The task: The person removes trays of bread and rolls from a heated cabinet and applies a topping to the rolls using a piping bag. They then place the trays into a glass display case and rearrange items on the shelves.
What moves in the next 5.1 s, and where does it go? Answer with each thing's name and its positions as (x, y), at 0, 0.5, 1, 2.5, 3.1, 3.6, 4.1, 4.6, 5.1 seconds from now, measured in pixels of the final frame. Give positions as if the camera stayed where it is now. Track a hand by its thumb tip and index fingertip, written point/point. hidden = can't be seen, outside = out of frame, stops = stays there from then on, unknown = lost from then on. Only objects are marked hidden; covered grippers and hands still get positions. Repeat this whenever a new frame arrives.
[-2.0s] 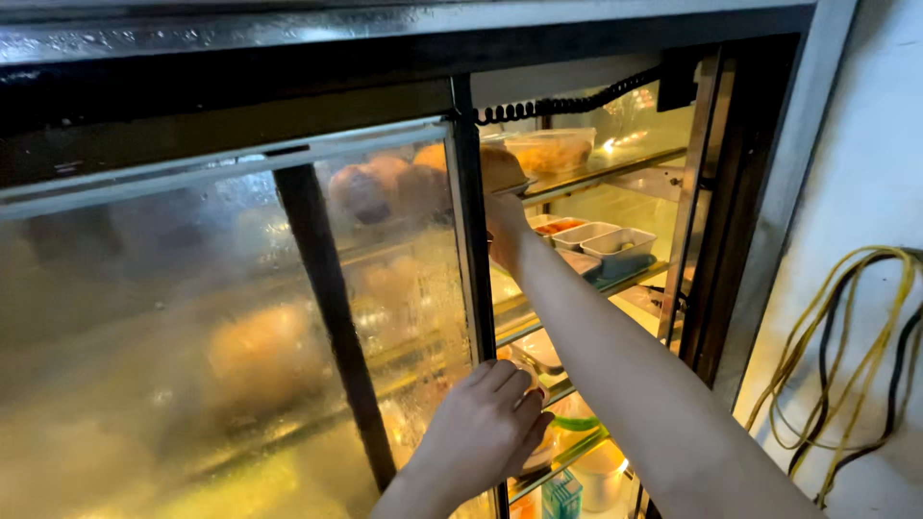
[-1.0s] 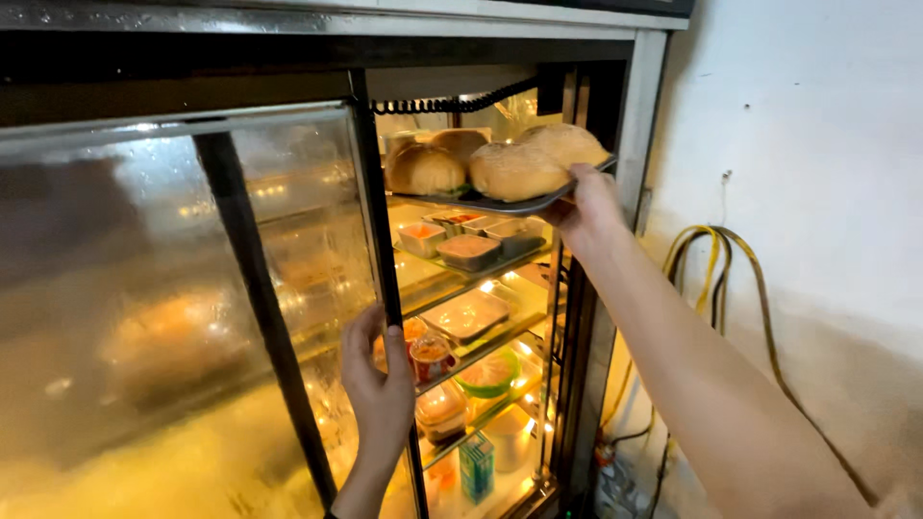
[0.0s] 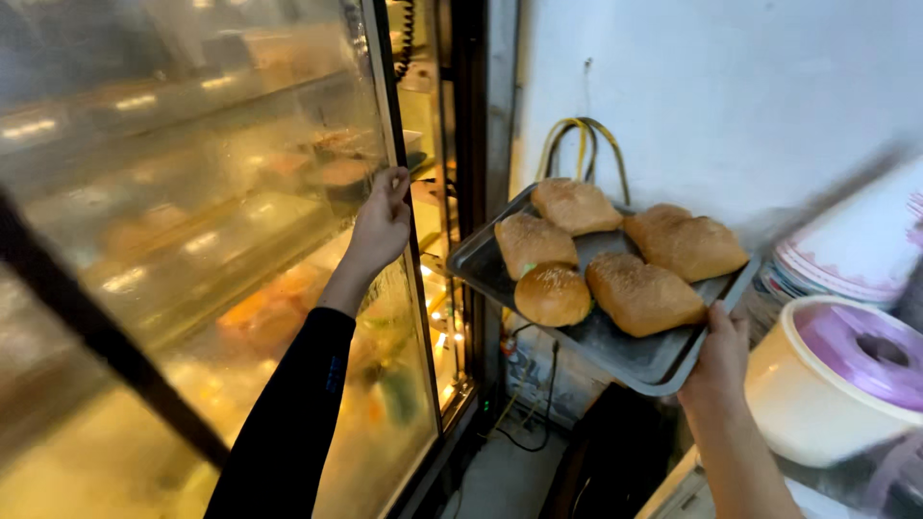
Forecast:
metal tray of triangular sesame breads: (603, 281) (567, 294) (545, 321) hidden hidden hidden hidden hidden hidden
round burger bun with lettuce: (551, 296) (525, 310) (509, 339) hidden hidden hidden hidden hidden hidden
fogged sliding glass door: (202, 259) (279, 201) (322, 206) hidden hidden hidden hidden hidden hidden
left hand: (400, 205)/(401, 170) (434, 160)/(446, 118) (448, 161)/(453, 128) unknown
right hand: (717, 303)/(720, 298) (678, 315)/(671, 320) (665, 349)/(655, 354) unknown

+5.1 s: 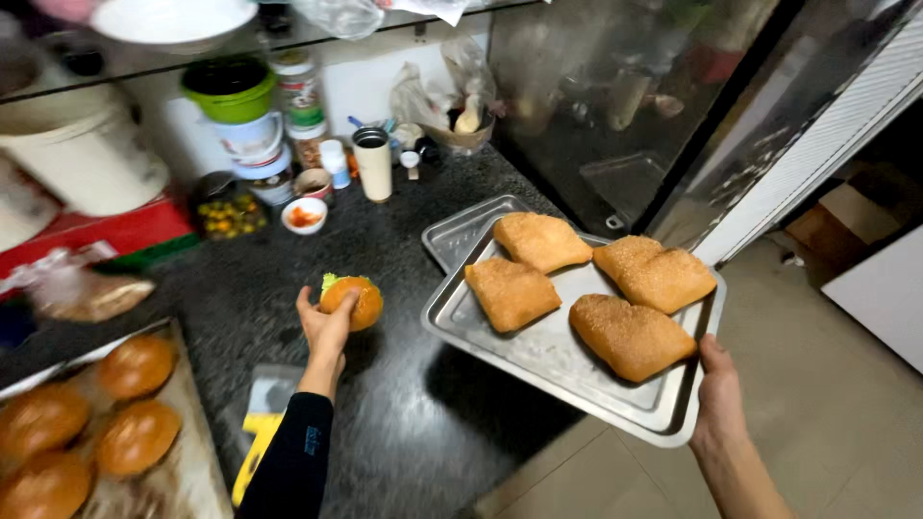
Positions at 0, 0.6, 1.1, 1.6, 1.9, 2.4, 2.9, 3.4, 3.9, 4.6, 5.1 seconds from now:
metal tray of triangular sesame breads: (577, 314) (609, 341) outside hidden hidden hidden hidden hidden hidden hidden hidden
round burger bun with lettuce: (350, 301) (393, 289) (621, 373) hidden hidden hidden hidden hidden hidden hidden hidden
left hand: (356, 292)/(307, 286) (387, 279)/(349, 271) (823, 454)/(855, 482) unknown
right hand: (711, 340)/(689, 332) (760, 380)/(728, 371) outside unknown

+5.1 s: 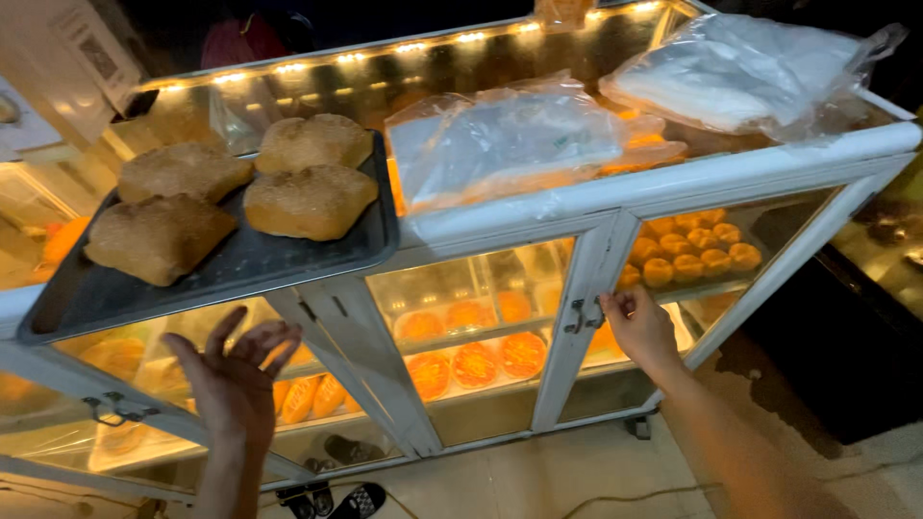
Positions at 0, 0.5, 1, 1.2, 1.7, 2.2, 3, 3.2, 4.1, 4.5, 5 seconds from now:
metal tray of triangular sesame breads: (224, 223) (224, 223) (224, 223) (224, 223) (224, 223) (224, 223) (301, 188) (273, 186) outside (619, 501) (546, 383)
white-framed glass door, left-hinged: (483, 339) (485, 345) (471, 339) (476, 345) (488, 376) (357, 470) (292, 425) (279, 447) stops
white-framed glass door, right-hinged: (692, 296) (707, 297) (740, 319) (772, 334) (791, 353) (769, 346) stops
left hand: (177, 335)/(248, 314) (550, 291)/(559, 305) (576, 318)/(582, 322) (590, 329)/(596, 337) (575, 427)/(576, 442) outside (141, 441)/(93, 425) (183, 439)/(108, 430) outside outside (538, 424)/(530, 426)
right hand: (602, 298)/(613, 305) (598, 314)/(593, 334) (663, 382)/(658, 398) (719, 417)/(710, 431) (748, 447)/(792, 413) (605, 429)/(648, 383) (417, 209)/(398, 213) (390, 226)/(364, 228) outside outside (660, 406)/(634, 417)

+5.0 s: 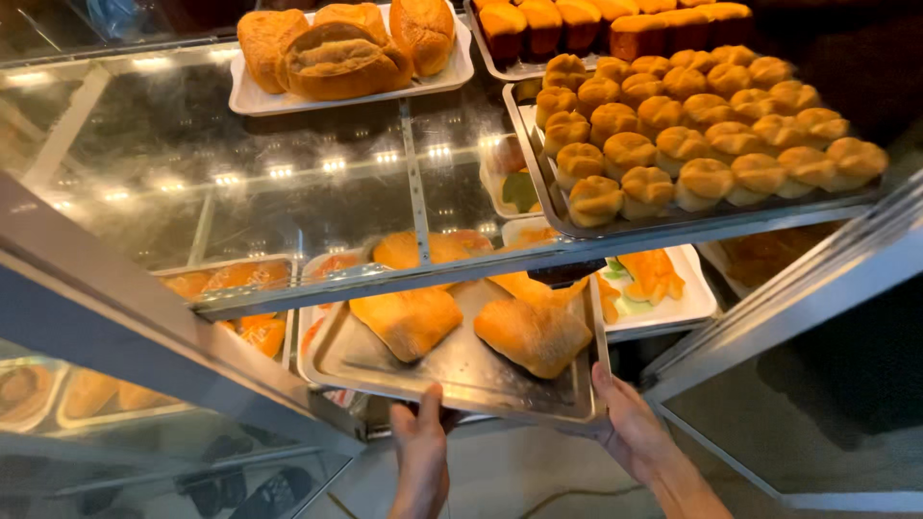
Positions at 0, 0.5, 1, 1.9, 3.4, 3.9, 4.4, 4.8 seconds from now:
metal tray of triangular sesame breads: (459, 329) (354, 132) (368, 110) (411, 187) stops
white-framed glass door, left-hinged: (130, 411) (130, 411) (130, 411) (130, 411) (130, 411) (130, 411) (130, 411) (400, 307)
white-framed glass door, right-hinged: (822, 389) (822, 389) (822, 389) (822, 389) outside outside outside outside
left hand: (433, 385)/(428, 384) (339, 132)/(346, 136) (354, 112)/(351, 104) (416, 192)/(416, 188) outside outside outside (670, 338)/(635, 300)
right hand: (601, 366)/(567, 377) (516, 194)/(515, 178) (514, 206)/(518, 195) (515, 222)/(508, 224) outside outside outside (920, 224)/(900, 157)

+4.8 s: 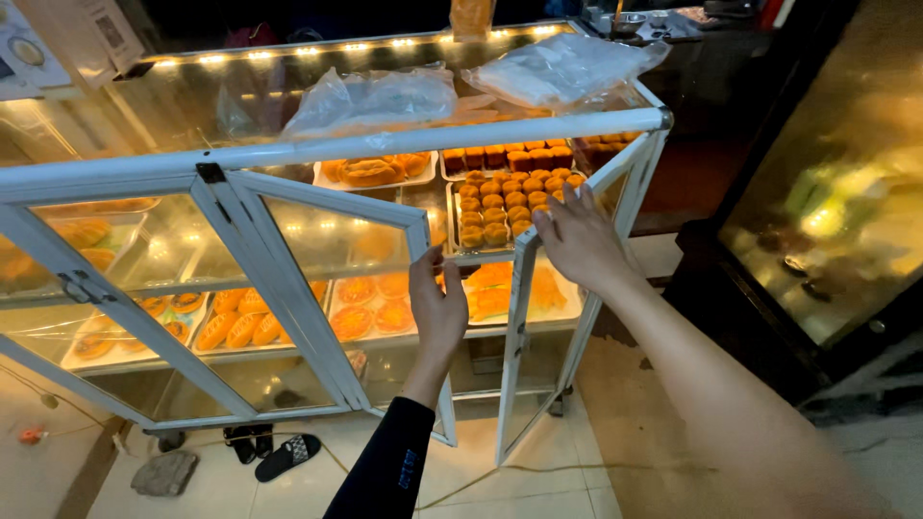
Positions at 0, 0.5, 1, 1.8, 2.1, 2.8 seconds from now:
white-framed glass door, left-hinged: (361, 303) (366, 271) (348, 270) (322, 227) (326, 226) hidden
white-framed glass door, right-hinged: (565, 303) (550, 264) (522, 261) (493, 229) (490, 229) (482, 241)
left hand: (452, 265)/(444, 253) (438, 207)/(425, 194) (436, 184)/(434, 145) (452, 179)/(449, 154) (453, 179)/(451, 153) (699, 420)/(736, 380)
right hand: (537, 218)/(551, 200) (483, 210)/(488, 160) (472, 199)/(482, 139) (479, 187)/(493, 139) (481, 186)/(496, 141) (661, 367)/(634, 324)

